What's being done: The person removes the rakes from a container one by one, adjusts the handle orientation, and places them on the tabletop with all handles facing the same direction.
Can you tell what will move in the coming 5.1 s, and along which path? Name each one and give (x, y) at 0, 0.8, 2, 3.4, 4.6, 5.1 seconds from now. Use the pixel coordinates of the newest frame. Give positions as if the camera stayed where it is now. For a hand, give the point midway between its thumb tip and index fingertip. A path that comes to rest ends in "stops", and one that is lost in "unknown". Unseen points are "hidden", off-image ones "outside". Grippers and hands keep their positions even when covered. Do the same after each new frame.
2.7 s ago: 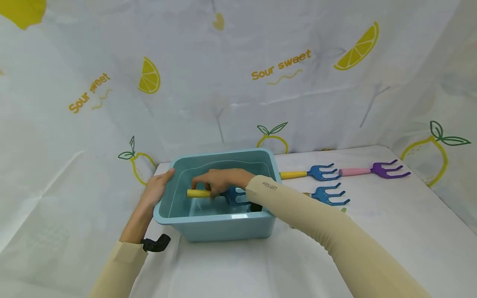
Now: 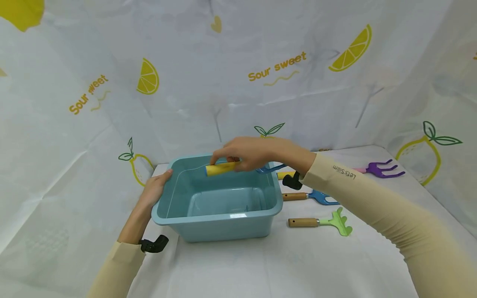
blue rake with yellow handle: (244, 166) (274, 159) (318, 156) (369, 171) (381, 188) (382, 188)
right hand: (228, 170) (259, 163) (302, 159) (355, 174) (367, 191) (364, 193)

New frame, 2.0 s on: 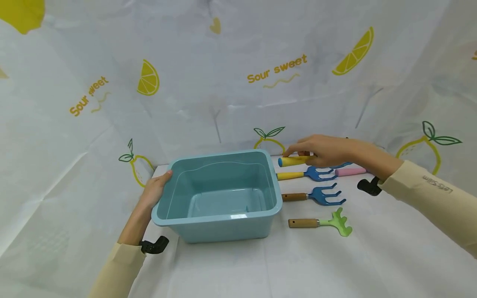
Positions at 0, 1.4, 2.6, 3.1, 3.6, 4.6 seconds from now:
blue rake with yellow handle: (315, 159) (366, 173) (378, 189) stops
right hand: (301, 161) (352, 175) (365, 192) (362, 193) (363, 193) (338, 166)

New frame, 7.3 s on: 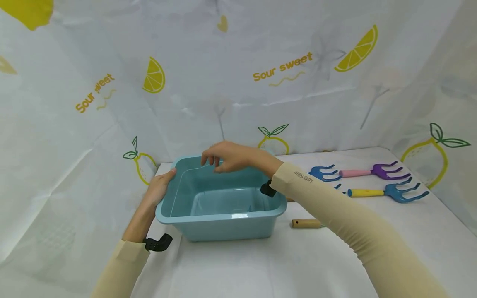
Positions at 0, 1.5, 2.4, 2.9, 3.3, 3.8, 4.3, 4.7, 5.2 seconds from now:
pale blue plastic rake: hidden hidden hidden (225, 214) (224, 212) (227, 207) (227, 204) (225, 200) (223, 193)
right hand: (213, 169) (210, 206) (217, 219) (214, 225) (216, 213) (218, 208) (217, 206) (213, 201) (210, 197)

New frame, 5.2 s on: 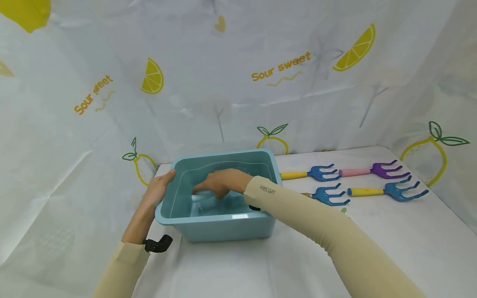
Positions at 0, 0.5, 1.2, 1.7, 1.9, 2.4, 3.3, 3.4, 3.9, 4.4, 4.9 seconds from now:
pale blue plastic rake: (222, 194) (221, 187) (223, 182) (227, 174) (232, 172) (244, 166) (281, 159) (285, 159) (310, 159) (342, 169) (370, 187)
right hand: (209, 197) (210, 188) (211, 185) (216, 178) (220, 175) (234, 167) (270, 160) (274, 160) (297, 160) (329, 169) (358, 187)

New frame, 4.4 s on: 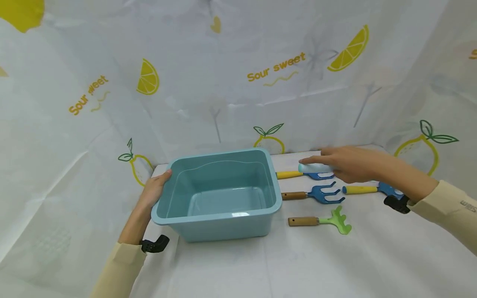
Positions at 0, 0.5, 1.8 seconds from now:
pale blue plastic rake: (336, 167) (364, 184) (391, 215)
right hand: (324, 168) (352, 185) (377, 220)

